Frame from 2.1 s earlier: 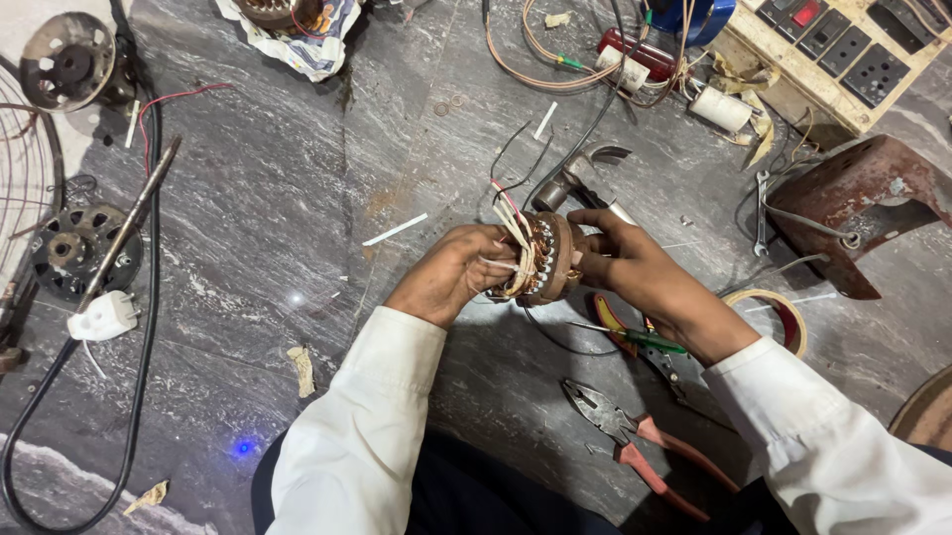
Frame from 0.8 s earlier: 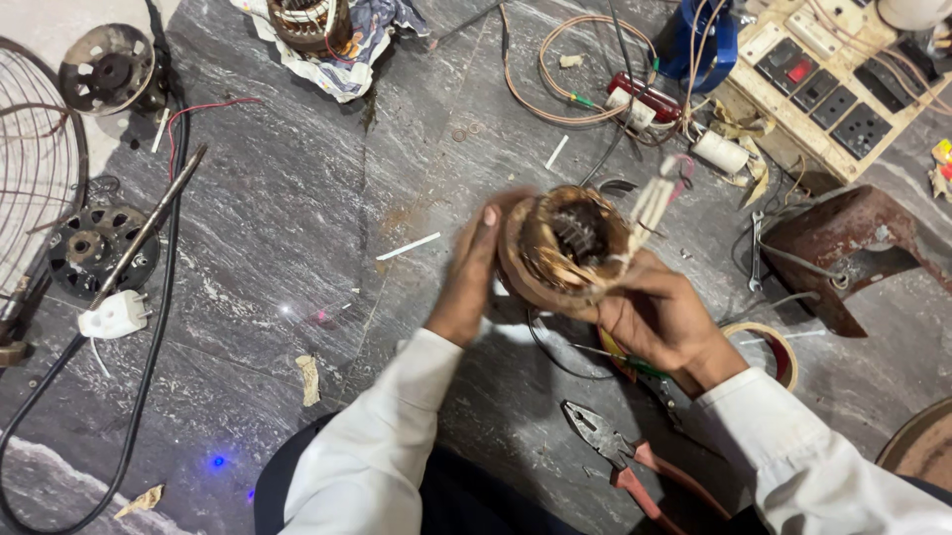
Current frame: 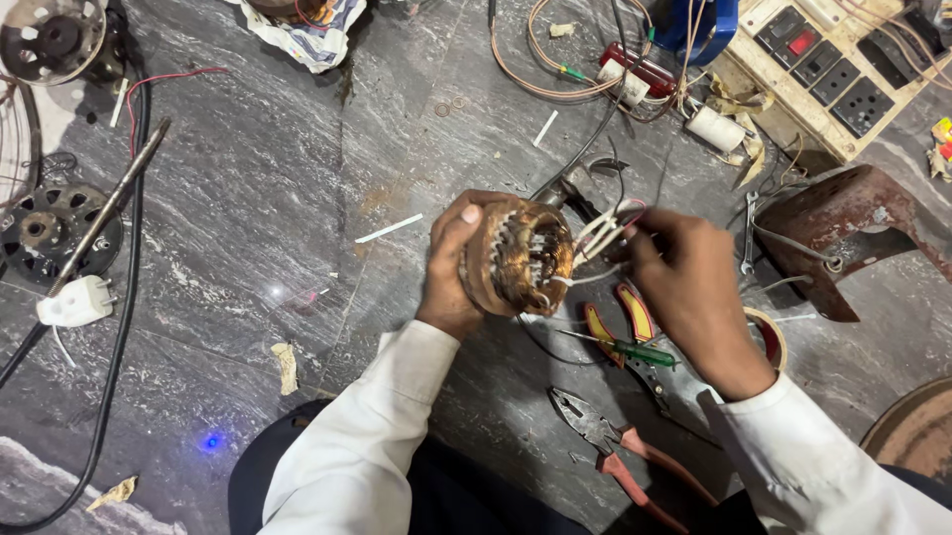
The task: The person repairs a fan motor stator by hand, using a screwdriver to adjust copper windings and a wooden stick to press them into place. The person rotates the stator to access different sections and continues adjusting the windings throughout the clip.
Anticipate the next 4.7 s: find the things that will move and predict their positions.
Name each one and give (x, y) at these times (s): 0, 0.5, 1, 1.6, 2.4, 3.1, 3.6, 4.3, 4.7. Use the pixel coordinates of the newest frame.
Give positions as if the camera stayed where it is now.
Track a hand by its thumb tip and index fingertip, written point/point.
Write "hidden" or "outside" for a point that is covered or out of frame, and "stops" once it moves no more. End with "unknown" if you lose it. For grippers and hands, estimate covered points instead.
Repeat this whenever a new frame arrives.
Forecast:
copper-wound fan stator with lead wires: (518, 257) (527, 271) (526, 281) (521, 268) (506, 238) (533, 277) (528, 284) (501, 246) (497, 241)
green-handled screwdriver: (625, 348) (625, 348) (625, 348) (625, 348) (625, 348) hidden hidden (620, 344) (627, 309)
left hand: (472, 212)/(510, 204) (519, 223)/(525, 215) (521, 226)/(527, 230) (504, 208)/(528, 221) (445, 186)/(495, 181) (522, 218)/(535, 217) (520, 223)/(528, 234) (458, 184)/(499, 192) (451, 181)/(489, 185)
right hand: (631, 232)/(626, 226) (559, 295)/(556, 280) (573, 306)/(577, 308) (567, 259)/(558, 253) (620, 248)/(611, 245) (584, 309)/(586, 314) (579, 318)/(584, 314) (633, 347)/(635, 347) (644, 314)/(645, 316)

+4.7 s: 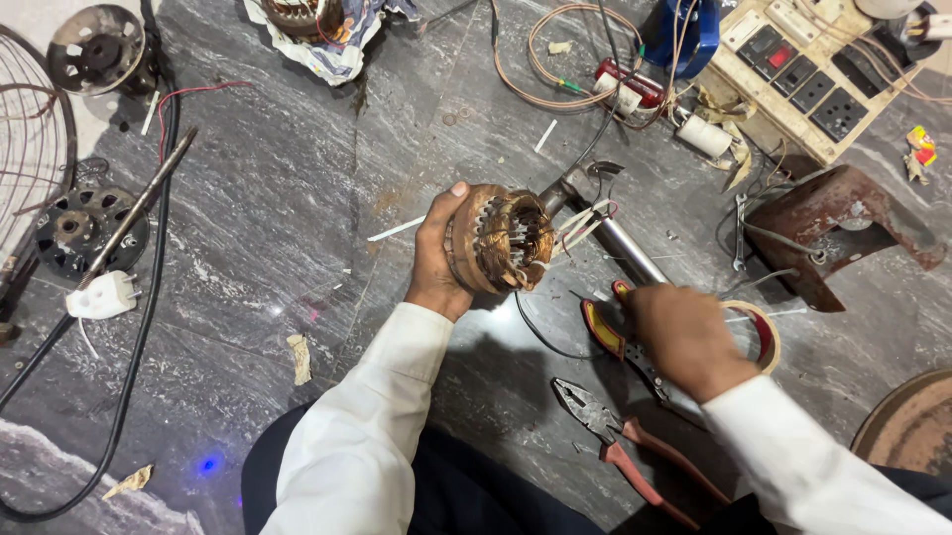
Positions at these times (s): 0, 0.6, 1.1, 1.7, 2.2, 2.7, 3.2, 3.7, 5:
copper-wound fan stator with lead wires: (500, 241) (519, 253) (534, 264) (553, 277) (539, 269) (540, 271) (535, 271) (543, 278) (544, 272)
green-handled screwdriver: (625, 308) (595, 344) (591, 342) (600, 311) (597, 354) (624, 331) (624, 317) (625, 309) (612, 362)
left hand: (458, 185)/(493, 190) (481, 202)/(509, 194) (506, 224)/(522, 204) (532, 242)/(531, 217) (504, 229)/(520, 211) (507, 226)/(521, 214) (500, 223)/(517, 211) (512, 231)/(526, 219) (501, 222)/(524, 214)
right hand: (641, 313)/(642, 316) (581, 308)/(576, 313) (584, 305)/(588, 324) (590, 287)/(595, 310) (579, 322)/(591, 333) (611, 300)/(614, 324) (612, 286)/(615, 314) (619, 277)/(621, 309) (597, 322)/(610, 324)

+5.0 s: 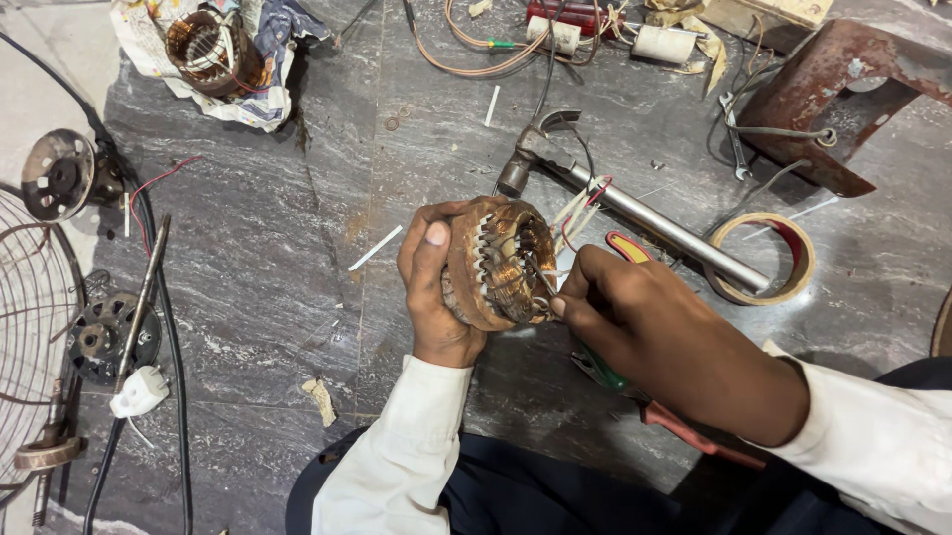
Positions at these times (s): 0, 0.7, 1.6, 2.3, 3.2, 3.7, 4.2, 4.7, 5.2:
copper-wound fan stator with lead wires: (500, 265) (495, 262) (498, 267) (486, 265) (478, 276) (488, 278) stops
green-handled screwdriver: (583, 345) (563, 305) (579, 295) (650, 207) (577, 248) (605, 246) stops
left hand: (437, 228)/(465, 209) (428, 227)/(463, 209) (427, 235)/(464, 212) (413, 239)/(446, 214) (454, 246)/(522, 235) (464, 248)/(542, 244) (465, 249)/(542, 249) (466, 254)/(535, 247) (453, 249)/(534, 238)
right hand: (557, 306)/(577, 303) (561, 335)/(580, 306) (587, 319)/(584, 305) (676, 212)/(649, 203) (557, 293)/(530, 231) (568, 266)/(564, 258) (559, 277)/(540, 256) (564, 280)/(553, 274) (570, 281)/(560, 278)

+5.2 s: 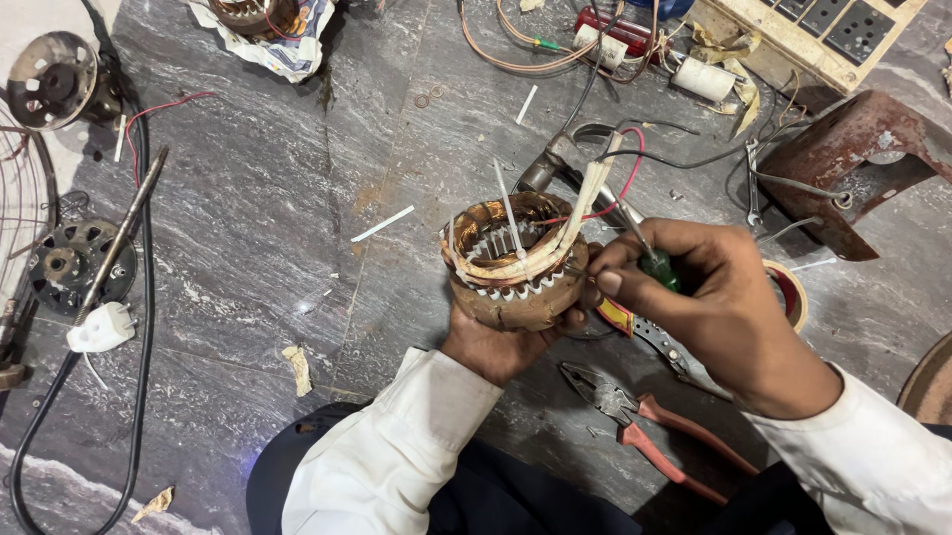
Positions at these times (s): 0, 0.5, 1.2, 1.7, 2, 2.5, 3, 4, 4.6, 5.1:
green-handled screwdriver: (650, 256) (647, 272) (669, 237) (659, 279) (668, 266) (674, 247) (659, 284) (658, 281) (649, 277) (647, 281)
left hand: (481, 232)/(567, 234) (482, 223)/(564, 223) (482, 222)/(568, 223) (478, 222)/(565, 220) (485, 218)/(566, 221) (481, 220)/(574, 220) (487, 219)/(566, 213) (485, 219)/(567, 216) (480, 223)/(580, 230) (487, 223)/(565, 224)
right hand: (607, 282)/(596, 277) (600, 312)/(608, 257) (620, 249)/(622, 250) (608, 304)/(615, 265) (614, 284)/(622, 270) (628, 258)/(627, 249) (623, 289)/(629, 256) (621, 292)/(619, 256) (617, 288)/(610, 256) (610, 293)/(604, 265)

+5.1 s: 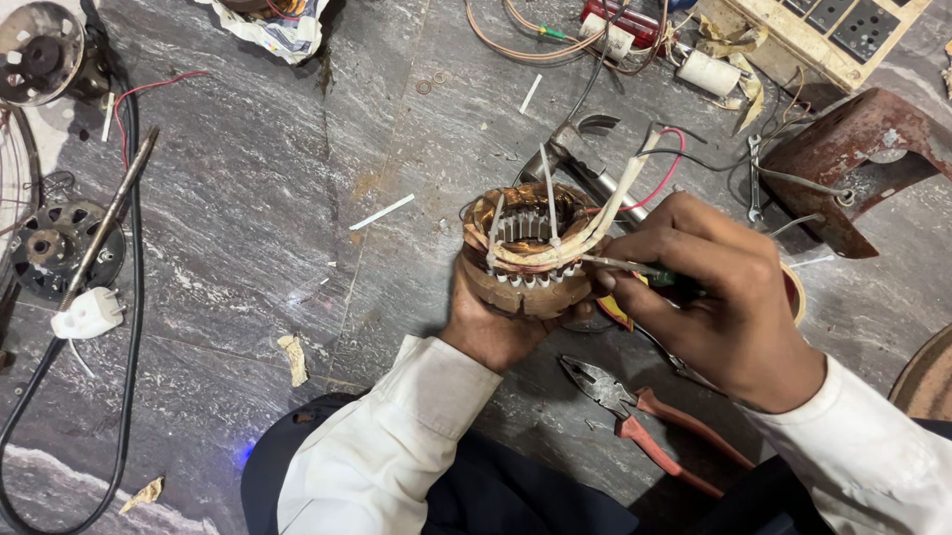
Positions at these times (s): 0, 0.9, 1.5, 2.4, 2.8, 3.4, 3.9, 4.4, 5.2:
copper-wound fan stator with lead wires: (528, 251) (529, 252) (534, 254) (535, 254) (534, 253) (535, 248) (502, 245) (494, 236) (516, 238)
green-handled screwdriver: (653, 273) (654, 265) (643, 266) (644, 267) (642, 284) (611, 309) (640, 293) (683, 239) (734, 190)
left hand: (486, 211)/(566, 214) (494, 213)/(567, 212) (499, 213)/(574, 215) (495, 227)/(569, 227) (487, 225)/(567, 225) (496, 215)/(571, 214) (455, 201)/(549, 195) (421, 228)/(495, 202) (439, 211)/(475, 184)
right hand: (614, 286)/(610, 257) (604, 278)/(606, 257) (598, 269)/(605, 257) (604, 271)/(608, 256) (617, 290)/(602, 255) (604, 318)/(591, 256) (614, 297)/(612, 250) (653, 259)/(645, 235) (755, 198)/(738, 162)

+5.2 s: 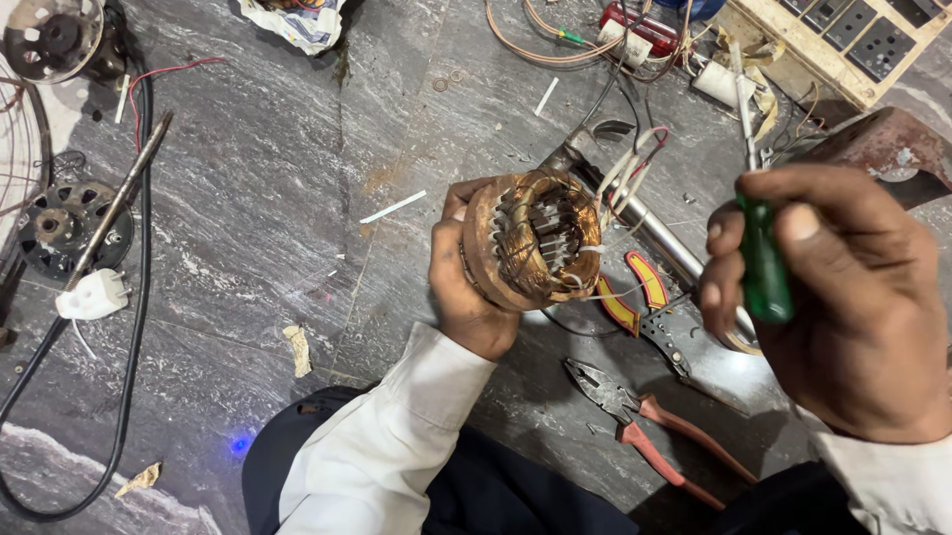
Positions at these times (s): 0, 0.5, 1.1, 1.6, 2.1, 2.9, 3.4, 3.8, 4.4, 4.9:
copper-wound fan stator with lead wires: (531, 241) (536, 243) (541, 251) (537, 251) (546, 254) stops
green-handled screwdriver: (756, 201) (768, 298) (664, 311) (659, 306) (672, 312) (665, 313) (673, 311) (671, 310) (667, 311) (659, 307)
left hand: (456, 211)/(492, 185) (470, 217)/(494, 187) (478, 223)/(500, 192) (472, 218)/(503, 192) (480, 218)/(512, 196) (474, 221)/(512, 198) (472, 220)/(510, 197) (478, 223)/(510, 200) stops
right hand: (776, 209)/(761, 173) (728, 288)/(701, 275) (649, 316)/(654, 298) (643, 315)/(653, 300) (654, 310)/(662, 307) (654, 321)/(662, 312) (655, 312)/(668, 309) (653, 313)/(669, 310) (649, 315)/(664, 312) (641, 315)/(656, 309)

